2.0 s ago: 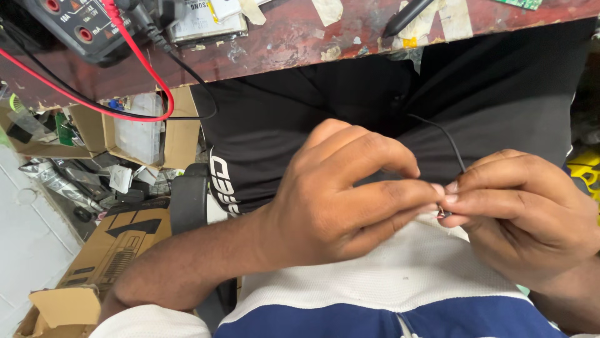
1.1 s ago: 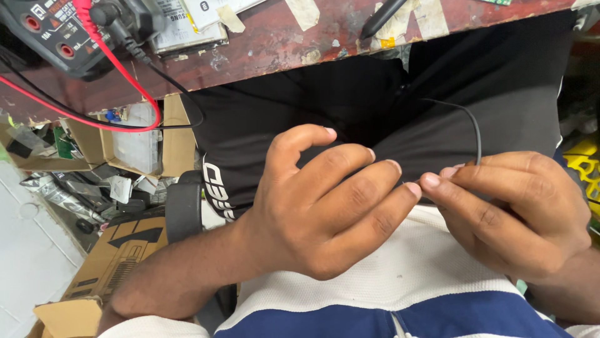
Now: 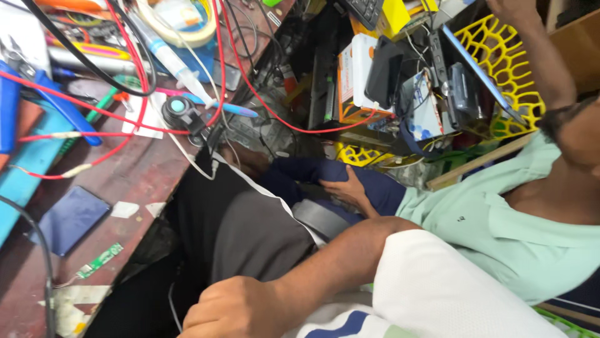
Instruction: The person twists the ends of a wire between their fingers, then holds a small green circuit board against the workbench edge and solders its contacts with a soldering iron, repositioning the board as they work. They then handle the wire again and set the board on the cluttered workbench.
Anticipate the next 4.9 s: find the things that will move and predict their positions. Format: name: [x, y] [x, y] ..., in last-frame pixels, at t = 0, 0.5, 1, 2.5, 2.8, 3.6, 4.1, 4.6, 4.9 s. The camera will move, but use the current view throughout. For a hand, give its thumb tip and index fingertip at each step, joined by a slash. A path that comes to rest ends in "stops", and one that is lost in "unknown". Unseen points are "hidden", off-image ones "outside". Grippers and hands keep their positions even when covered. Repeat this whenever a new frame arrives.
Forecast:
thin black wire: [172, 304] [188, 329] outside outside outside outside outside outside outside
left hand: [178, 312]/[166, 307] outside outside outside outside outside outside outside outside

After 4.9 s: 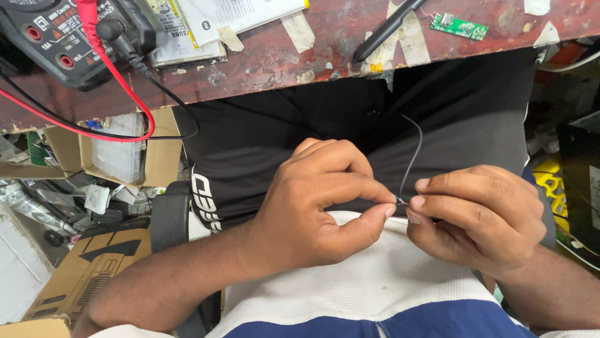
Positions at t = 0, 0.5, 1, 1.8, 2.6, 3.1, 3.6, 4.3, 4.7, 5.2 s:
thin black wire: [415, 154] [422, 154] [425, 147] [428, 155] [426, 151] [406, 190] [405, 199] [417, 172] stops
left hand: [384, 215]/[381, 205] [385, 209]/[381, 202] [394, 203]/[396, 188] [395, 198]/[396, 189] [395, 193]/[398, 183] [397, 201]/[398, 192] [396, 199]/[393, 190] [393, 212]/[397, 199] [387, 211]/[387, 203] [390, 216]/[387, 207]
right hand: [401, 198]/[423, 198] [415, 193]/[431, 188] [407, 196]/[411, 185] [405, 200]/[411, 191] [403, 199]/[409, 189] [407, 199]/[406, 193] [409, 204]/[404, 200] [401, 207]/[406, 200] [399, 207]/[405, 199] [404, 204]/[409, 197]

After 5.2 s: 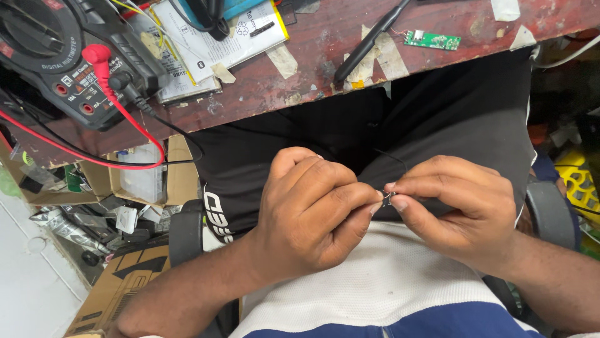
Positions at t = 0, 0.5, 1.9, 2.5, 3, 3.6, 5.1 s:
thin black wire: [401, 165] [394, 173] [393, 177] [387, 178] [394, 174] stops
left hand: [375, 207]/[370, 197] [381, 208]/[372, 196] [398, 232]/[362, 215] [384, 215]/[372, 204] [367, 218]/[380, 205] [376, 217]/[368, 212] [369, 215]/[376, 205]
right hand: [395, 197]/[399, 189] [400, 205]/[398, 197] [399, 208]/[404, 198] [400, 212]/[404, 205] [397, 208]/[403, 201] [396, 205]/[405, 200] [392, 212]/[393, 201]

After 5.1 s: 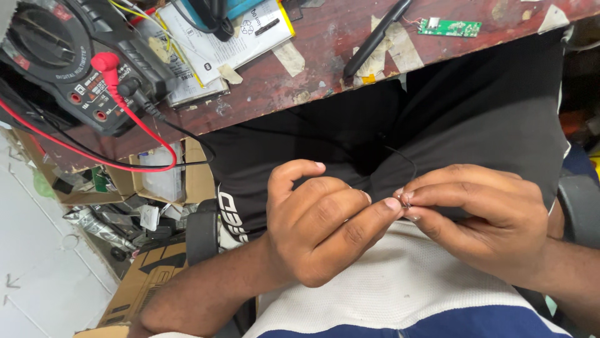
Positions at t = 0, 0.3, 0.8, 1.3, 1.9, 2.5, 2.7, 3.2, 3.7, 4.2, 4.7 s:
thin black wire: [413, 166] [416, 164] [414, 164] [414, 187] [403, 198] [398, 199] [387, 154] [376, 135] [380, 134] [383, 133] [386, 132]
left hand: [387, 212]/[394, 202] [388, 204]/[387, 200] [389, 205]/[385, 200] [412, 221]/[405, 179] [406, 218]/[409, 194] [401, 206]/[397, 192] [382, 164]/[382, 150] [370, 143]/[367, 133] [381, 125]/[377, 131] [388, 85]/[381, 83] [373, 139]/[367, 134]
right hand: [411, 209]/[413, 197] [408, 208]/[412, 198] [408, 207]/[411, 198] [427, 203]/[422, 184] [414, 209]/[450, 130] [439, 132]/[448, 117] [479, 60]/[494, 44] [404, 14]/outside unknown

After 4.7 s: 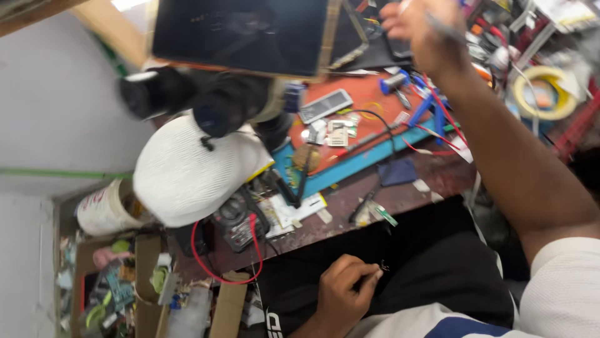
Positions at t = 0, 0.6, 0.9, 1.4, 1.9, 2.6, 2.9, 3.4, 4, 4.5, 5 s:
thin black wire: [383, 268] [382, 258] [389, 254] [401, 248] [394, 238] [394, 238] stops
small green circuit board: [385, 215] [385, 215] [385, 215] [384, 215] [375, 209] stops
soldering iron: [444, 27] [434, 186] [419, 198] [430, 201] [465, 206] [489, 225] [487, 225] [483, 223] [480, 226] [493, 235] [492, 235]
left hand: [377, 273]/[372, 269] [376, 260]/[370, 256] [380, 229]/[373, 226] [390, 245]/[388, 248] [383, 240]/[382, 239] [385, 241]/[384, 237] [387, 242]/[384, 238] unknown
right hand: outside [438, 208]/[430, 198] [422, 224]/[414, 214] [446, 236]/[431, 212] [491, 250]/[481, 214] [527, 263]/[487, 241] [541, 266]/[489, 235] [525, 268]/[489, 234] [514, 261]/[485, 236] [522, 258]/[496, 242] [512, 245]/[485, 234]

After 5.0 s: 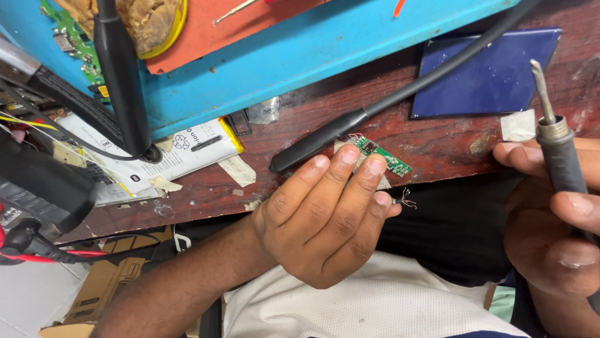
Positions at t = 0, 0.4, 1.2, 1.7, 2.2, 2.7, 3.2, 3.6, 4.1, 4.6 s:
thin black wire: [398, 201] [395, 189] stops
soldering iron: [563, 167] [560, 164] [513, 197] [525, 202] [497, 217] [501, 218] [490, 216] [491, 218] [487, 215] [486, 215]
right hand: [589, 194]/[553, 162] [576, 193]/[539, 163] [514, 229]/[514, 216] [498, 216]/[534, 207] [483, 231]/[525, 221] [493, 230]/[532, 222] [483, 228]/[515, 222] [490, 230]/[522, 223] [482, 227]/[512, 223] [481, 225]/[512, 222]

